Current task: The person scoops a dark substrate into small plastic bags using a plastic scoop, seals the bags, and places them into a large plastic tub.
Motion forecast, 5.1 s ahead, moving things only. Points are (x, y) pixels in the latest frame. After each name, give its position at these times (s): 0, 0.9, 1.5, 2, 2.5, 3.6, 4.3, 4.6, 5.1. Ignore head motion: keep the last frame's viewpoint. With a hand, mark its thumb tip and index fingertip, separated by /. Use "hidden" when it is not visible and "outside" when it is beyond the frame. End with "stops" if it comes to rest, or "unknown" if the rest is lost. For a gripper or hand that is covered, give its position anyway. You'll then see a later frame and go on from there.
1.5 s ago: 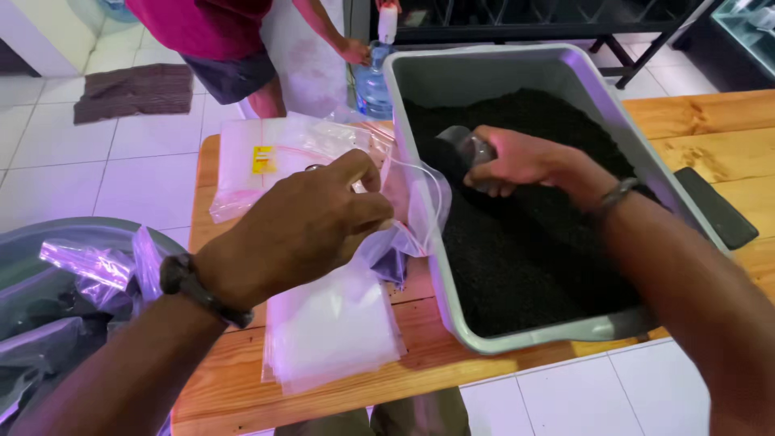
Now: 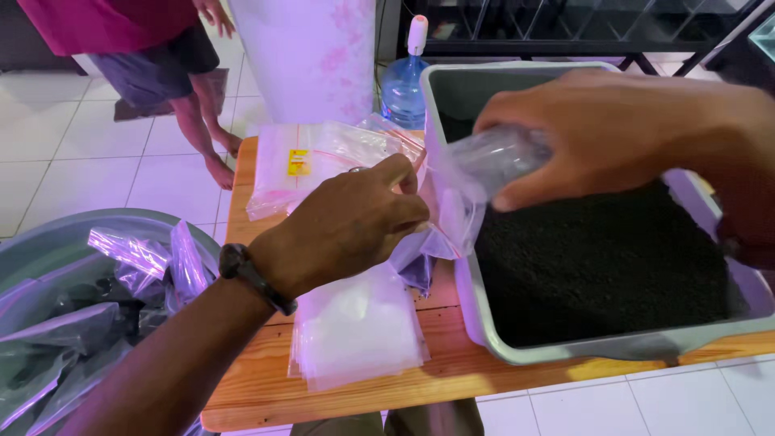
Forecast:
clear plastic scoop: (496, 160) (487, 150) (573, 132) (507, 161) (480, 168) (533, 183) (548, 139) (478, 171) (522, 149)
right hand: (506, 207)/(491, 149) (488, 181)/(498, 159) (583, 158)/(568, 126) (519, 197)/(499, 146) (479, 213)/(467, 157) (536, 212)/(534, 190) (575, 179)/(550, 129) (476, 210)/(477, 169) (526, 199)/(515, 126)

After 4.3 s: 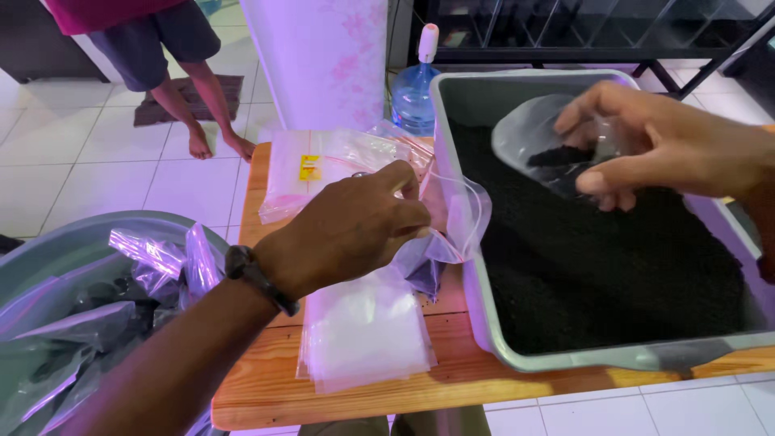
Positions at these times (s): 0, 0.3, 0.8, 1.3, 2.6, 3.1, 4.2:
clear plastic scoop: (557, 145) (487, 176) (531, 155) (550, 208) stops
clear zip bag with dark substrate: (442, 236) (437, 237) (440, 239) (443, 238) (393, 238) (342, 297) (348, 294)
left hand: (421, 229)/(408, 234) (420, 230)/(411, 235) (420, 227)/(409, 233) (428, 237)/(432, 208) (325, 155)/(335, 157) (265, 251)/(275, 257) (313, 269)/(332, 279)
right hand: (584, 185)/(559, 136) (484, 215)/(485, 174) (534, 204)/(524, 132) (510, 256)/(518, 210) (512, 196)/(494, 195) (417, 263)/(407, 256) (390, 271)/(386, 279)

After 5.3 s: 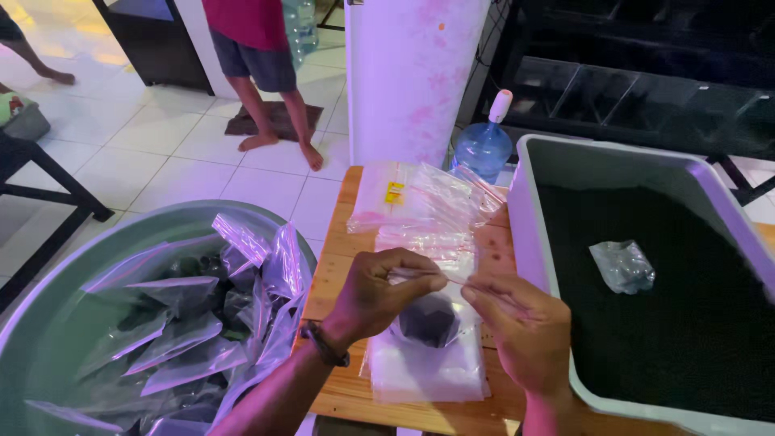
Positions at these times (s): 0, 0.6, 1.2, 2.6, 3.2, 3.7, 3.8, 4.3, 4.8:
clear zip bag with dark substrate: (430, 309) (430, 316) (425, 306) (407, 307) (164, 240) (120, 221) (128, 222) (167, 231) (185, 235)
left hand: (443, 282)/(437, 277) (446, 287)/(442, 281) (412, 297)/(408, 239) (397, 280)/(395, 280) (183, 203)/(195, 203) (122, 201)/(125, 199) (127, 201)/(130, 201) (153, 215)/(159, 218) (183, 227)/(180, 227)
right hand: (468, 292)/(472, 283) (454, 292)/(456, 286) (461, 292)/(462, 288) (489, 280)/(491, 272) (289, 209)/(291, 205) (172, 209)/(176, 213) (173, 205)/(176, 210) (201, 215)/(204, 225) (218, 230)/(222, 230)

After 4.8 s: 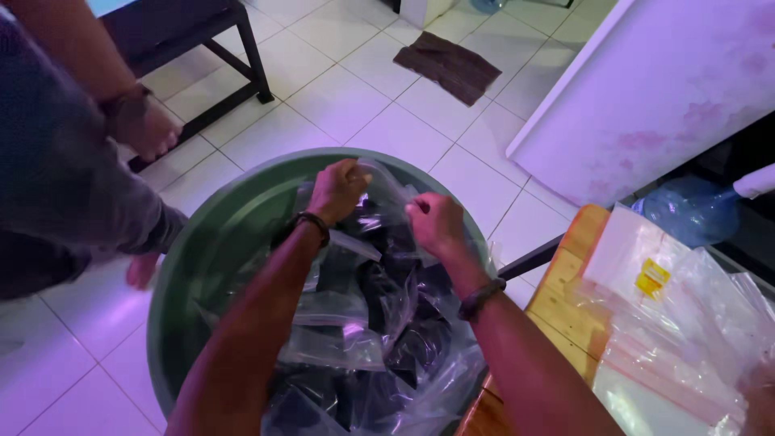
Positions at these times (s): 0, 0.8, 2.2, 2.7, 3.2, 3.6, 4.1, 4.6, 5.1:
clear zip bag with dark substrate: (383, 203) (390, 226) hidden hidden hidden hidden hidden hidden hidden
left hand: (370, 180)/(365, 176) (594, 295)/(590, 263) (627, 363)/(622, 358) (739, 422)/(726, 412) (764, 422)/(767, 398) outside outside outside outside
right hand: (409, 207)/(410, 207) (620, 294)/(615, 288) outside outside outside outside outside outside outside

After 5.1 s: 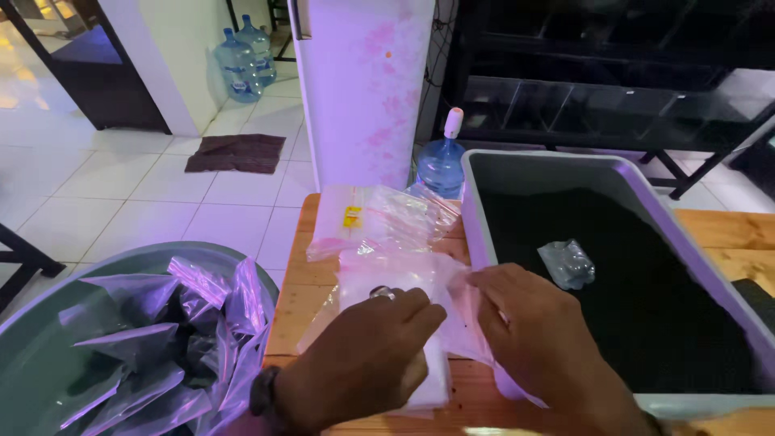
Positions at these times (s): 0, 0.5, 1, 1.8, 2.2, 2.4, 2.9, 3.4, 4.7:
clear plastic scoop: (567, 264) (567, 264) (565, 261) (567, 202) (519, 218) (538, 219) (595, 196) (533, 220) (556, 230)
clear zip bag with red strip: (436, 309) (475, 309) (497, 293) (473, 268) (474, 267) (480, 266) (490, 266) (479, 277) (496, 275)
left hand: (413, 344)/(423, 338) (466, 320)/(450, 313) (481, 292)/(460, 287) (456, 269)/(434, 267) (456, 263)/(435, 264) (465, 257)/(448, 258) (488, 246)/(468, 249) (488, 245)/(473, 248) (484, 261)/(479, 259)
right hand: (483, 302)/(463, 279) (509, 286)/(502, 276) (556, 257)/(590, 246) (578, 208)/(580, 198) (536, 245)/(528, 221) (544, 251)/(535, 223) (611, 244)/(593, 193) (560, 250)/(524, 208) (567, 248)/(560, 226)

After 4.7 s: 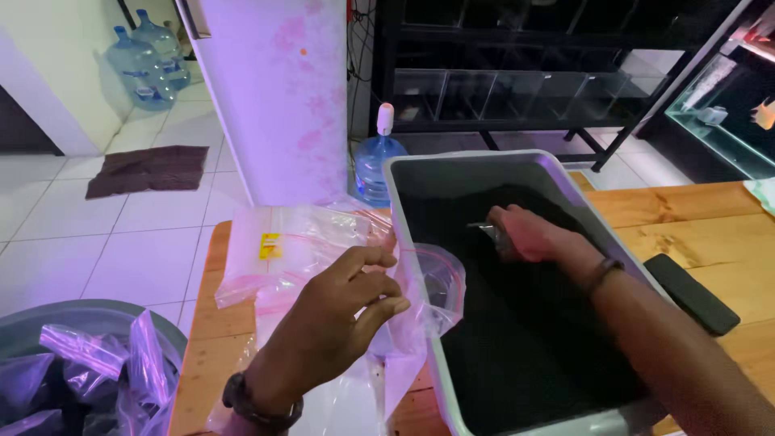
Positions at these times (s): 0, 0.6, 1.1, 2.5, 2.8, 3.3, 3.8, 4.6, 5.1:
clear plastic scoop: (488, 235) (508, 222) (499, 239) (501, 198) (459, 224) (516, 205) (510, 245) (490, 226) (493, 208)
clear zip bag with red strip: (421, 312) (424, 316) (426, 321) (433, 325) (430, 324) (429, 330) (425, 335) stops
left hand: (403, 303)/(398, 301) (413, 304)/(407, 300) (418, 307)/(410, 305) (411, 339)/(402, 329) (409, 335)/(396, 325) (411, 337)/(396, 331) (415, 336)/(396, 331) (414, 341)/(391, 339) (409, 347)/(391, 342)
right hand: (501, 253)/(493, 230) (517, 255)/(503, 211) (528, 284)/(490, 222) (517, 216)/(509, 192) (475, 249)/(470, 226) (518, 237)/(510, 200) (539, 290)/(501, 231) (519, 267)/(493, 214) (503, 228)/(503, 198)

